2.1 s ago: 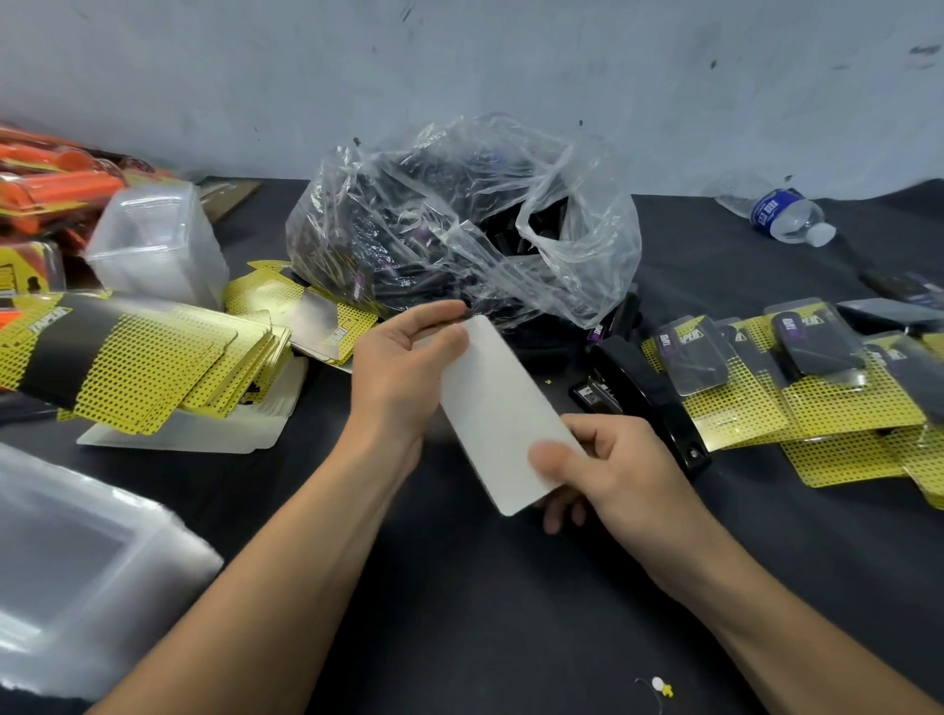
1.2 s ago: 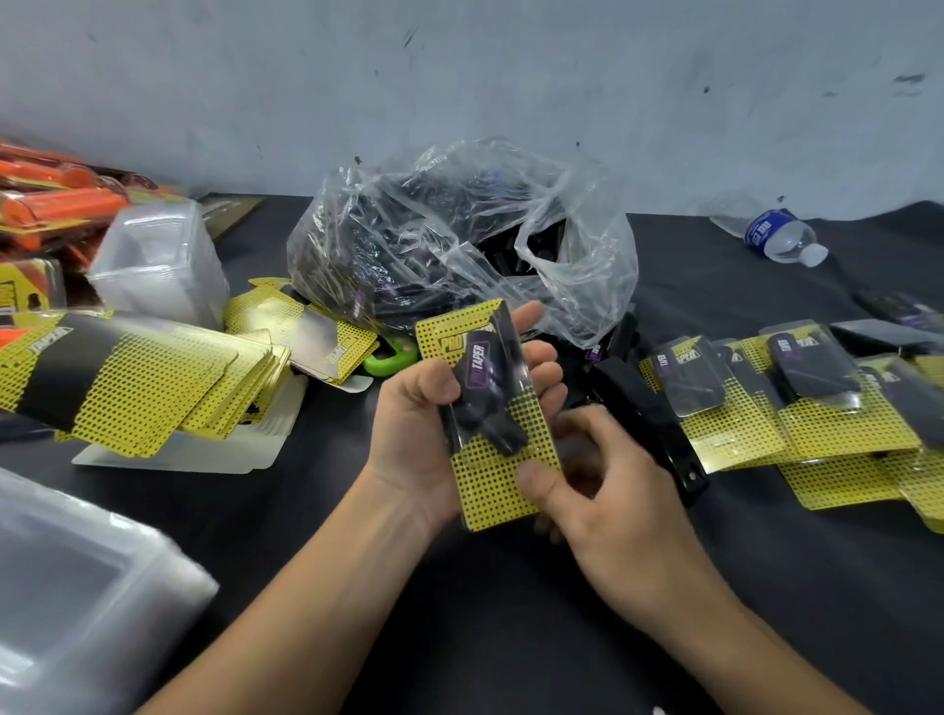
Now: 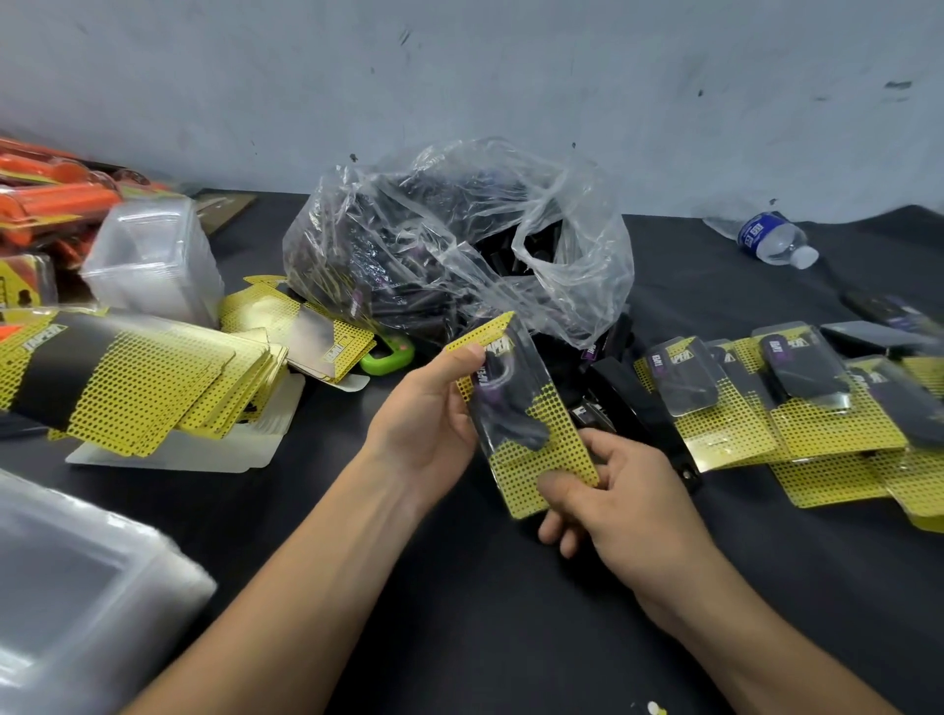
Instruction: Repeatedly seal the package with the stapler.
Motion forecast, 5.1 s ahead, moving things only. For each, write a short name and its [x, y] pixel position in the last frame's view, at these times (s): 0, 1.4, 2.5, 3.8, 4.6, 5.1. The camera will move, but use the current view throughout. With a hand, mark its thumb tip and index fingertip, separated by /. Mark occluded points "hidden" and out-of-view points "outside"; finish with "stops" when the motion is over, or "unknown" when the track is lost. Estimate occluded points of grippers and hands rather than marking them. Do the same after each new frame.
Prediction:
yellow carded blister pack with black tool: [519, 416] [436, 358] [481, 355] [451, 388] [514, 409] [506, 424]
black stapler: [631, 413] [554, 447] [528, 465] [590, 432] [616, 432] [616, 432]
left hand: [488, 353]/[506, 347] [411, 325]/[423, 318] [451, 324]/[463, 313] [432, 331]/[434, 331] [513, 353]/[518, 354] [481, 365]/[506, 352]
right hand: [542, 474]/[537, 457] [523, 493]/[542, 432] [509, 490]/[520, 433] [563, 423]/[577, 412] [519, 467]/[508, 475] [508, 452]/[496, 431]

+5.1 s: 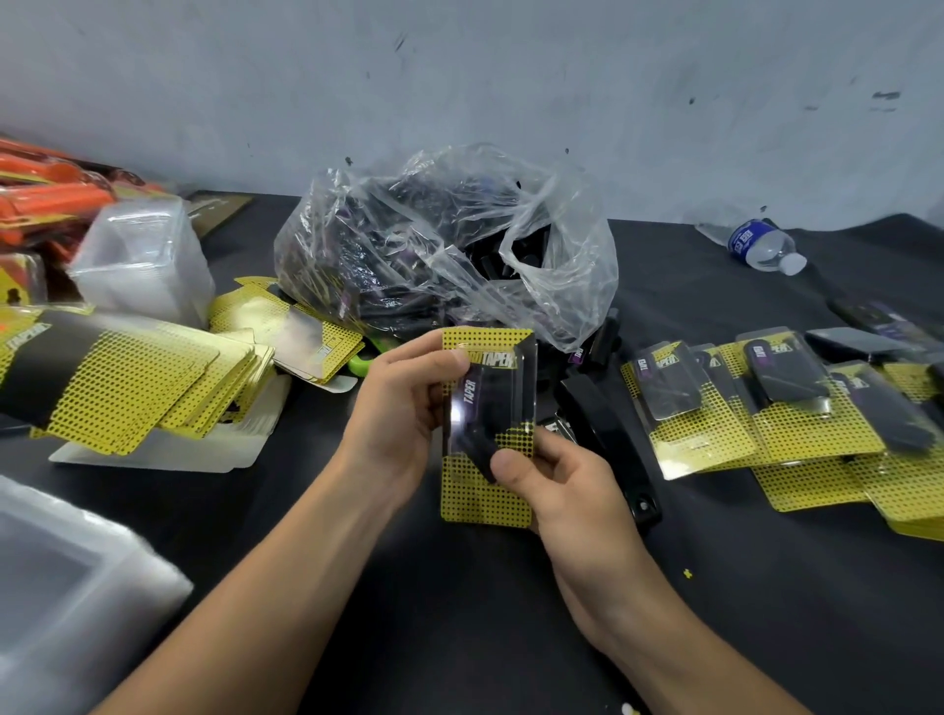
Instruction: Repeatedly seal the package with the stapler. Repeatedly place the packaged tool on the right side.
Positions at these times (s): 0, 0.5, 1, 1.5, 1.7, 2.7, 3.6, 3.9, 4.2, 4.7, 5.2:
yellow carded blister pack with black tool: [488, 426] [485, 425] [468, 419] [489, 412] [502, 402] hidden hidden hidden hidden hidden hidden
yellow printed card with white back: hidden hidden hidden hidden hidden hidden outside outside outside [335, 496] [362, 548]
clear plastic blister shell: hidden hidden hidden hidden hidden hidden outside [32, 536] [7, 540] [29, 300] [451, 434]
left hand: [464, 367]/[490, 354] [456, 335]/[482, 335] [424, 329]/[436, 324] [433, 323]/[453, 344] [446, 328]/[472, 337] [571, 406]/[590, 368] outside outside outside outside [389, 365]/[377, 353]
right hand: [490, 453]/[479, 433] [492, 455]/[476, 433] [507, 474]/[477, 446] [546, 446]/[522, 429] [566, 435]/[560, 397] [663, 433]/[648, 439] [91, 427]/[128, 367] [127, 392]/[124, 400] [109, 305]/[124, 329] [476, 460]/[469, 435] [535, 470]/[523, 448]

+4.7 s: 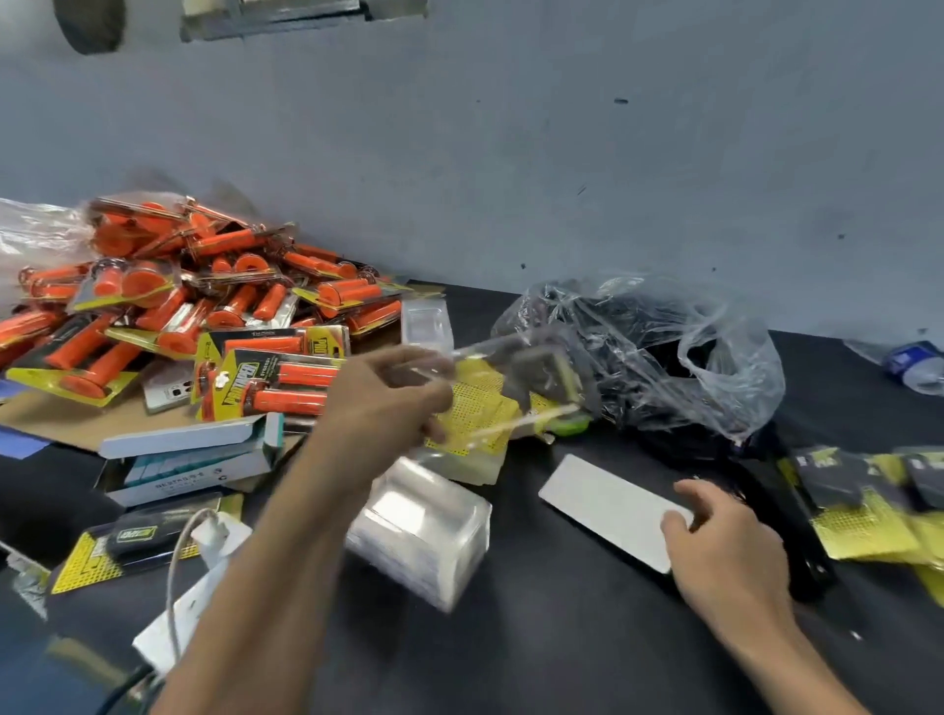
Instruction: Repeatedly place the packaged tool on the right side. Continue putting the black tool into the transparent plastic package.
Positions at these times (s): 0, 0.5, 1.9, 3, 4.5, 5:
yellow printed card with white back: [615, 510] [673, 532] stops
clear plastic blister shell: [509, 386] [652, 491] [624, 490] [627, 488] [674, 477] [662, 463]
black angled tool with purple label: hidden hidden [689, 504] [617, 487] [658, 477] [651, 462]
left hand: [451, 403]/[459, 374] [614, 436]/[597, 425] [595, 433]/[638, 464] [595, 438]/[639, 464] [568, 434]/[629, 458] [641, 464]/[632, 428]
right hand: [673, 513]/[664, 494] [716, 530]/[707, 511] [700, 483]/[694, 491] [624, 512]/[619, 489] [713, 483]/[720, 506] [668, 494]/[674, 534]

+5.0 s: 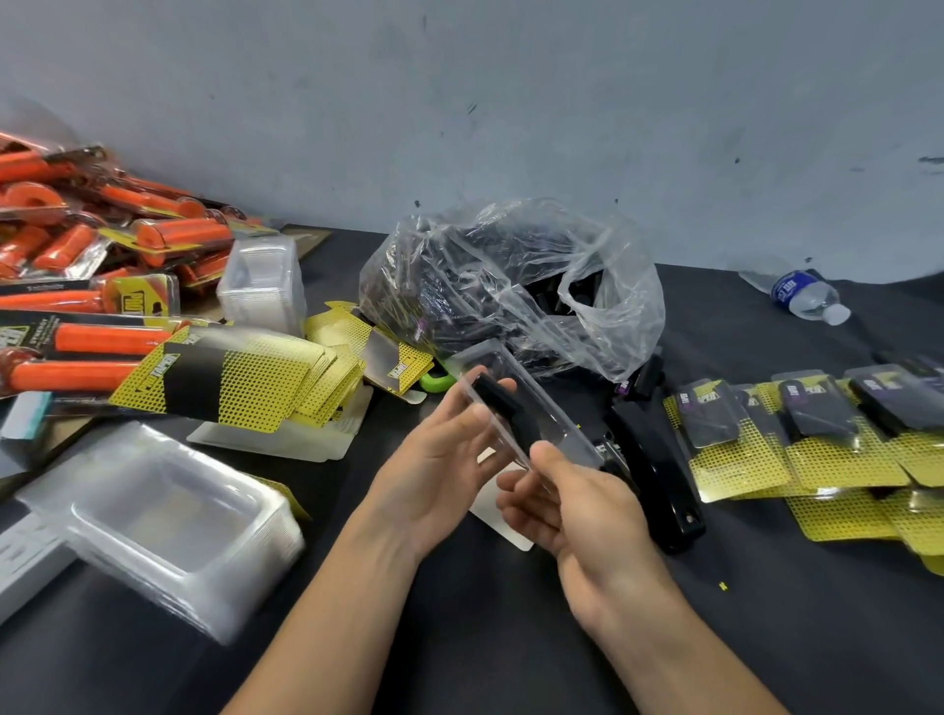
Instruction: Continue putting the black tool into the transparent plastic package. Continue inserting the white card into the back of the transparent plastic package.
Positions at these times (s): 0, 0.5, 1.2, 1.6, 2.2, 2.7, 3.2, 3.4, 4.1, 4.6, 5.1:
yellow printed card with white back: [499, 509] [497, 496] [555, 403] [485, 436] [500, 492] [536, 518] [543, 525] [537, 534] [554, 552] [535, 549] [560, 537]
clear plastic blister shell: [522, 410] [456, 405] [454, 399] [470, 396] [485, 384] [502, 405] [504, 410] [501, 413] [528, 424] [516, 425] [535, 414]
black angled tool with purple label: [510, 410] [451, 394] [441, 392] [452, 385] [480, 385] [499, 411] [499, 417] [494, 422] [528, 430] [516, 434] [528, 420]
left hand: [496, 413]/[497, 371] [427, 373]/[467, 360] [415, 380]/[441, 367] [434, 385]/[462, 377] [469, 389]/[496, 399] [472, 428]/[485, 436] [466, 435]/[481, 445] [468, 438]/[475, 442] [497, 458]/[503, 422] [480, 452]/[479, 407] [503, 447]/[497, 414]
right hand: [531, 446]/[526, 494] [470, 533]/[491, 457] [591, 434]/[574, 432] [536, 493]/[501, 456] [476, 491]/[490, 435] [529, 503]/[552, 441] [539, 499]/[561, 489] [530, 496]/[555, 483] [550, 479]/[564, 481] [535, 476]/[553, 487] [541, 453]/[557, 466]

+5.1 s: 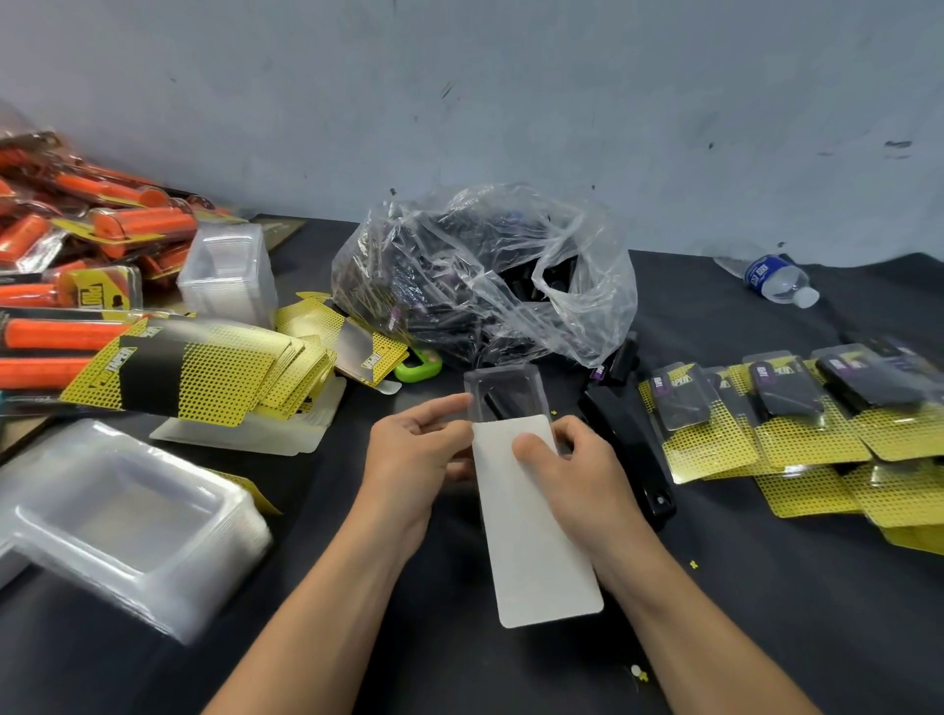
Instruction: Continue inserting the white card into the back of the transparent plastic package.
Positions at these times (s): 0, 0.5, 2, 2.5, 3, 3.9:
yellow printed card with white back: [534, 522] [524, 527] [518, 521] [526, 521] [528, 528] [514, 522]
clear plastic blister shell: [509, 401] [536, 405] [541, 407] [540, 405] [522, 408] [520, 402]
black angled tool with purple label: [501, 407] [530, 411] [536, 411] [534, 409] [519, 413] [513, 407]
left hand: [477, 435]/[471, 401] [506, 455]/[505, 404] [487, 478]/[518, 424] [504, 457]/[518, 430] [481, 438]/[486, 467] [483, 413]/[496, 419]
right hand: [515, 440]/[532, 452] [510, 442]/[524, 443] [523, 436]/[525, 445] [519, 439]/[516, 445] [504, 450]/[509, 447] [504, 445]/[505, 439]

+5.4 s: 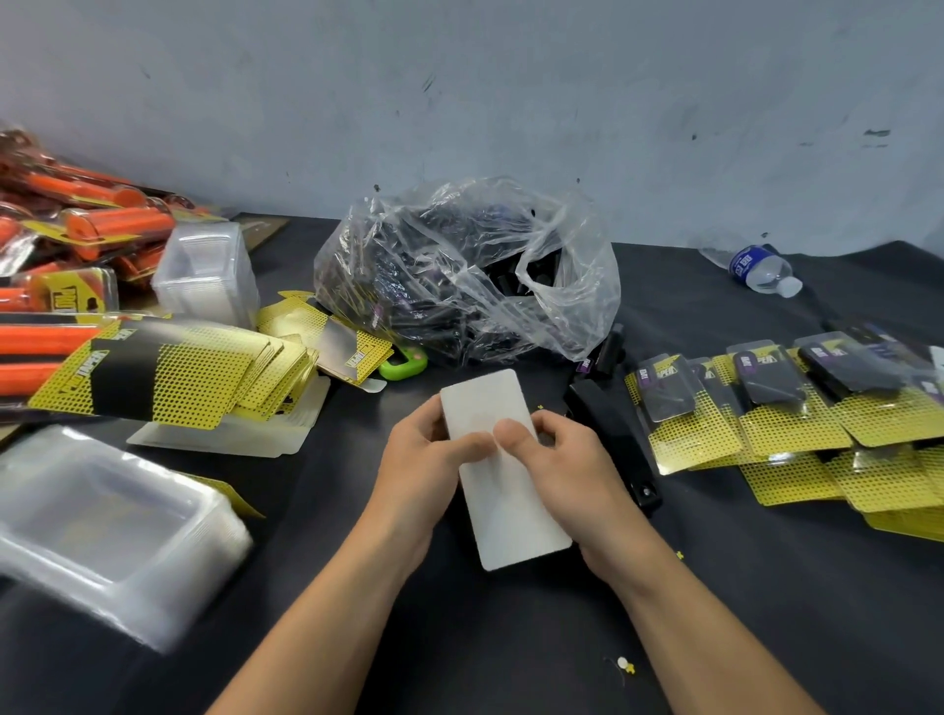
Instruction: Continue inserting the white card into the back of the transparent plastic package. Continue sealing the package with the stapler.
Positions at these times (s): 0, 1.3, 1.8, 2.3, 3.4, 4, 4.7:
yellow printed card with white back: [504, 469] [445, 453] [430, 422] [443, 402] [479, 380] [479, 439] [450, 429]
clear plastic blister shell: [499, 442] [452, 432] [429, 406] [428, 392] [467, 373] [464, 433] [447, 424]
black angled tool with purple label: hidden [457, 417] [429, 403] [424, 400] [466, 376] [460, 441] [436, 414]
left hand: [490, 446]/[492, 405] [453, 391]/[490, 395] [438, 424]/[457, 347] [444, 425]/[466, 354] [392, 370]/[419, 361] [429, 402]/[430, 385] [450, 406]/[453, 393]
right hand: [488, 427]/[498, 441] [442, 499]/[471, 510] [481, 483]/[475, 478] [509, 440]/[518, 407] [536, 431]/[507, 412] [530, 431]/[523, 414] [606, 381]/[588, 375]

